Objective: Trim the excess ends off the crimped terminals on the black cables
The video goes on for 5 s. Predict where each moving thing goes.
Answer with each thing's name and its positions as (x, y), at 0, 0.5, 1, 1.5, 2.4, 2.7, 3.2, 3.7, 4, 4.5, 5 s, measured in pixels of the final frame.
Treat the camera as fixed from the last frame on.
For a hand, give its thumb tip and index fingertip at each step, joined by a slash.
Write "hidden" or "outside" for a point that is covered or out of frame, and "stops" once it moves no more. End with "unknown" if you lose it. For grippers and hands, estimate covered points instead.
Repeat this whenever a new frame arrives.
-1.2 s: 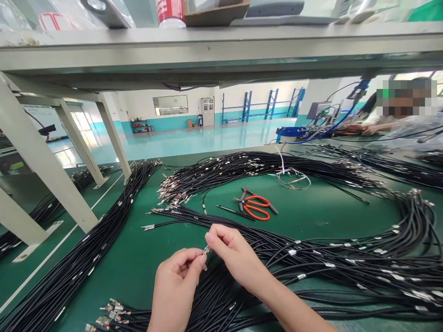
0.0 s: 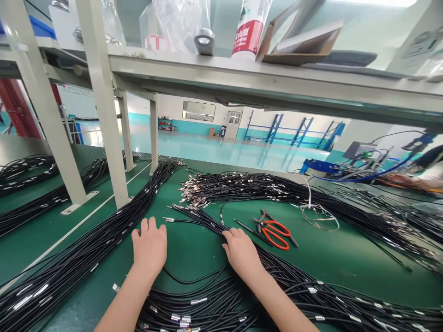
black cable with crimped terminal: (170, 219) (170, 219) (172, 212) (219, 247) (217, 248) (216, 246) (171, 266) hidden hidden hidden hidden
black cable with crimped terminal: hidden hidden hidden (166, 228) (166, 228) (166, 228) (166, 228) (166, 228) (152, 215) (215, 237) (220, 248)
left hand: (155, 241)/(167, 235) (202, 264)/(201, 266) (184, 218)/(185, 224) (224, 251)/(226, 258) (222, 250)/(225, 256) (219, 248)/(223, 255) (165, 246)/(170, 227) (202, 270)/(207, 274) (180, 221)/(183, 224) (213, 239)/(216, 252) (221, 250)/(224, 246)
right hand: (228, 241)/(222, 239) (229, 233)/(224, 233) (223, 251)/(219, 251) (226, 236)/(229, 252) (225, 238)/(230, 255) (226, 234)/(228, 251) (225, 243)/(216, 240) (222, 239)/(218, 244) (226, 239)/(220, 244) (224, 237)/(221, 243) (225, 239)/(231, 257)

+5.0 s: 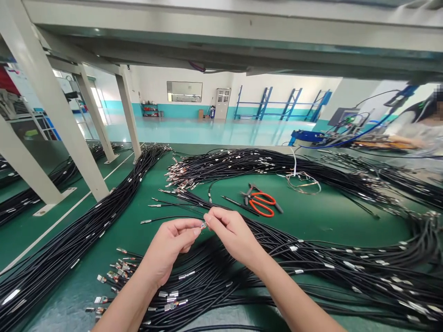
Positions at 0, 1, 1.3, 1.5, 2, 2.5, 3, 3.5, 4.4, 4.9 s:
orange-handled scissors: (260, 203) (260, 203) (260, 203) (260, 203) (257, 201) (248, 246) (250, 252) (253, 255) (250, 249) (254, 254)
black cable with crimped terminal: (204, 225) (205, 224) (200, 223) (200, 224) (204, 230) (212, 244) (210, 246) (212, 248) (212, 246) (214, 249)
left hand: (202, 226)/(207, 222) (204, 226)/(206, 224) (198, 224)/(202, 224) (199, 226)/(201, 228) (199, 230)/(202, 235) (204, 243)/(208, 247) (205, 247)/(209, 250) stops
right hand: (206, 215)/(213, 231) (207, 213)/(213, 230) (203, 216)/(207, 233) (217, 207)/(215, 218) (264, 205)/(257, 198) (231, 250)/(243, 244) (236, 260)/(245, 251) (238, 262)/(251, 255) (240, 255)/(251, 252) (241, 262)/(255, 254)

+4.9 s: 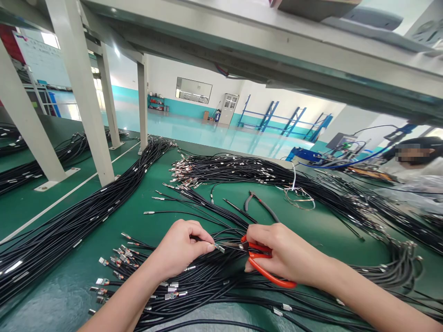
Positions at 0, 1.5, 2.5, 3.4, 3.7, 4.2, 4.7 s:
orange-handled scissors: (256, 256) (256, 256) (254, 257) (238, 222) (241, 224) (241, 225) (246, 226)
black cable with crimped terminal: (219, 247) (219, 250) (220, 251) (218, 225) (218, 227) stops
left hand: (213, 245)/(216, 248) (214, 248)/(217, 250) (214, 246)/(219, 251) (214, 228)/(219, 223) (214, 228)/(214, 228) (213, 229)/(215, 227) (217, 233)/(218, 229)
right hand: (244, 262)/(257, 256) (244, 265)/(258, 254) (241, 259)/(254, 252) (219, 218)/(226, 221) (220, 222)/(228, 223) stops

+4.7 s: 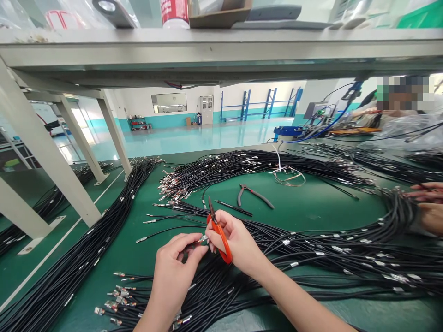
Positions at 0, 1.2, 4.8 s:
orange-handled scissors: (217, 231) (220, 233) (271, 217)
grey-handled cutting pliers: (247, 191) (247, 191) (220, 219)
black cable with crimped terminal: (204, 239) (204, 239) (216, 244)
left hand: (203, 243)/(205, 238) (202, 244)/(203, 238) (218, 241)/(221, 252)
right hand: (203, 232)/(213, 231) (206, 233)/(215, 230) (222, 244)/(220, 235)

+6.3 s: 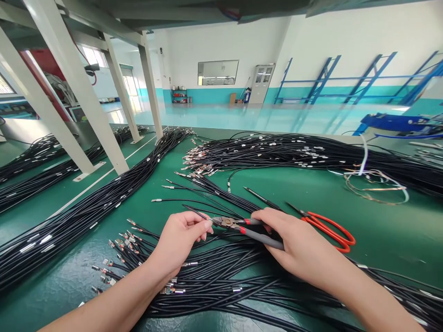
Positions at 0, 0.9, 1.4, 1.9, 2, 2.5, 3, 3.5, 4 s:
right hand: (264, 234)/(249, 225) (269, 235)/(253, 229) (263, 229)/(246, 211) (265, 239)/(245, 226) (262, 238)/(247, 227) (262, 238)/(247, 228) stops

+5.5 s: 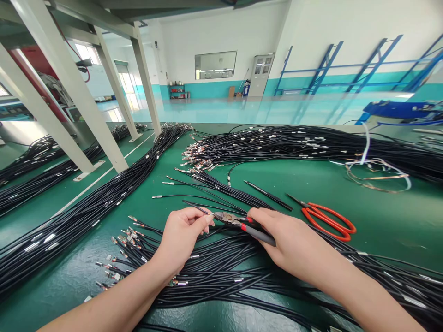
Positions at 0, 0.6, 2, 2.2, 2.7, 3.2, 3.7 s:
grey-handled cutting pliers: (245, 224) (245, 222) (247, 226) (246, 224) (246, 223) (248, 227) (270, 200)
right hand: (261, 230)/(250, 227) (257, 228)/(245, 222) (268, 235)/(253, 233) (265, 230)/(248, 224) (266, 231)/(252, 228) (270, 234)/(260, 235) (275, 210)/(273, 198)

